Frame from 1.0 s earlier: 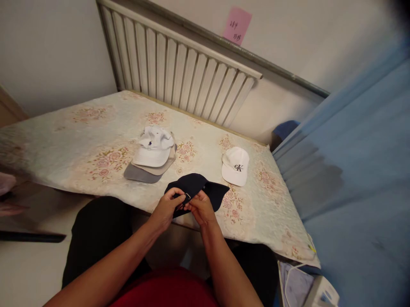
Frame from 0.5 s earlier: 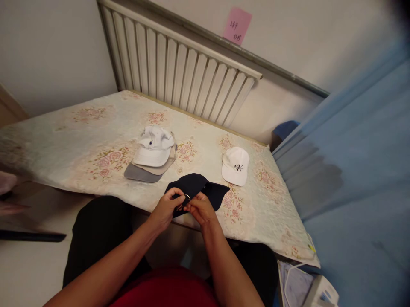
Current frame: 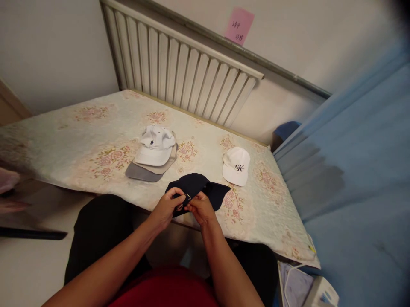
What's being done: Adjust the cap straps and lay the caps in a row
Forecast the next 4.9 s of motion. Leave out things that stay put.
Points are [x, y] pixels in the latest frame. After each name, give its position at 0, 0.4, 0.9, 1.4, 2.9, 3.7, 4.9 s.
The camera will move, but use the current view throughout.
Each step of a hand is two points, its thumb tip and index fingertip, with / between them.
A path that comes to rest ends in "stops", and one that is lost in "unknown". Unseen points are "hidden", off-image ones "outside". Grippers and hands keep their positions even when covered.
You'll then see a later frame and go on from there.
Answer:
dark navy baseball cap: [196, 188] [196, 187] [197, 187] [196, 187] [203, 183] [203, 183] [200, 184]
left hand: [186, 197]/[182, 197] [187, 195]/[183, 198] [185, 198]/[181, 196] [185, 200]/[183, 208] [196, 184]/[193, 185] [196, 185]/[192, 185] [194, 188]/[189, 190]
right hand: [187, 198]/[189, 193] [190, 196]/[190, 192] [194, 189]/[194, 191] [193, 188]/[193, 188] [201, 180]/[200, 183] [197, 183]/[198, 182] [195, 186]/[195, 186]

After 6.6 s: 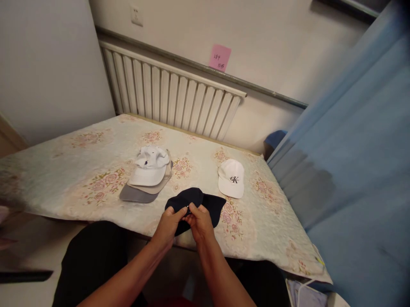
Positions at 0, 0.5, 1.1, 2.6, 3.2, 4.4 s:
left hand: [188, 207]/[182, 212] [188, 208]/[182, 213] [187, 209]/[181, 214] [186, 210]/[181, 216] [185, 215]/[180, 224] [178, 219]/[180, 222]
right hand: [190, 203]/[189, 204] [187, 206]/[188, 207] [187, 206]/[187, 208] [187, 207]/[188, 209] [189, 204]/[189, 205] [184, 209]/[184, 209]

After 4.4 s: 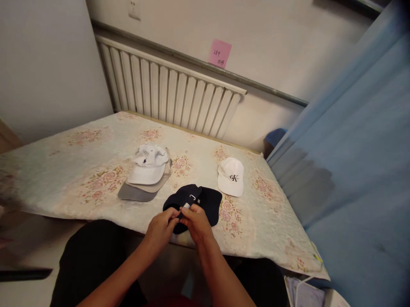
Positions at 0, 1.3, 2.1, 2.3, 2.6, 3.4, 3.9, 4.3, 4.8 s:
dark navy baseball cap: [193, 200] [191, 201] [191, 200] [191, 200] [190, 200] [192, 201] [191, 203] [186, 207] [190, 192]
left hand: [177, 218]/[180, 221] [177, 225]/[163, 204] [172, 216]/[171, 205] [171, 217]/[172, 212] [171, 222]/[172, 216] [177, 214]/[178, 197] [173, 216]/[180, 201] [171, 222]/[177, 207] [172, 217]/[170, 200]
right hand: [183, 207]/[183, 208] [172, 218]/[173, 225] [179, 210]/[175, 211] [182, 205]/[179, 207] [188, 195]/[187, 198] [183, 201]/[183, 200] [198, 192]/[189, 197] [197, 191]/[196, 197] [204, 193]/[205, 190]

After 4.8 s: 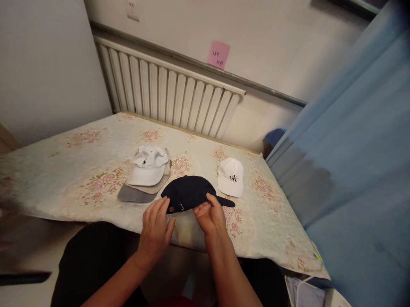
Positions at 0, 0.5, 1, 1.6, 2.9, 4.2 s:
dark navy baseball cap: [191, 193] [190, 191] [194, 193] [200, 198] [196, 199] [197, 200]
left hand: [173, 218]/[170, 201] [188, 200]/[195, 200] [184, 197]/[191, 194] [189, 202]/[195, 198] [186, 202]/[185, 198] [176, 198]/[180, 190]
right hand: [205, 193]/[205, 191] [202, 198]/[202, 195] [208, 199]/[204, 197] [209, 200]/[202, 197] [197, 203]/[196, 200] [205, 202]/[205, 196]

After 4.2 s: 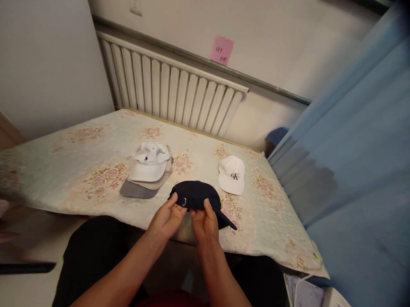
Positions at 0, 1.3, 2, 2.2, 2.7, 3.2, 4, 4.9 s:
dark navy baseball cap: [197, 196] [199, 195] [202, 193] [202, 192] [198, 185] [197, 185] [199, 187] [203, 193]
left hand: [177, 194]/[181, 186] [181, 195]/[182, 189] [183, 196]/[186, 188] [177, 191]/[184, 184] [171, 181]/[177, 174] [180, 187]/[183, 180] [188, 189]/[186, 189] [179, 185]/[187, 177]
right hand: [205, 198]/[205, 193] [218, 195]/[212, 188] [203, 197]/[205, 193] [205, 196]/[206, 194] [214, 189]/[215, 185] [215, 190]/[216, 186] [210, 194]/[213, 192] [226, 194]/[227, 192]

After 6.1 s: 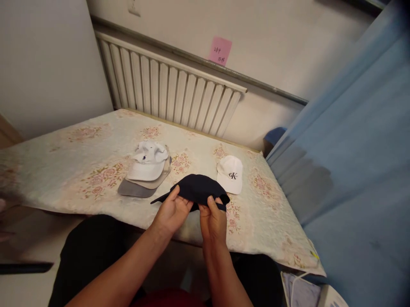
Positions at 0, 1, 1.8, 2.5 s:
left hand: [180, 186]/[187, 178] [181, 190]/[187, 184] [187, 193]/[193, 187] [197, 211]/[198, 193]

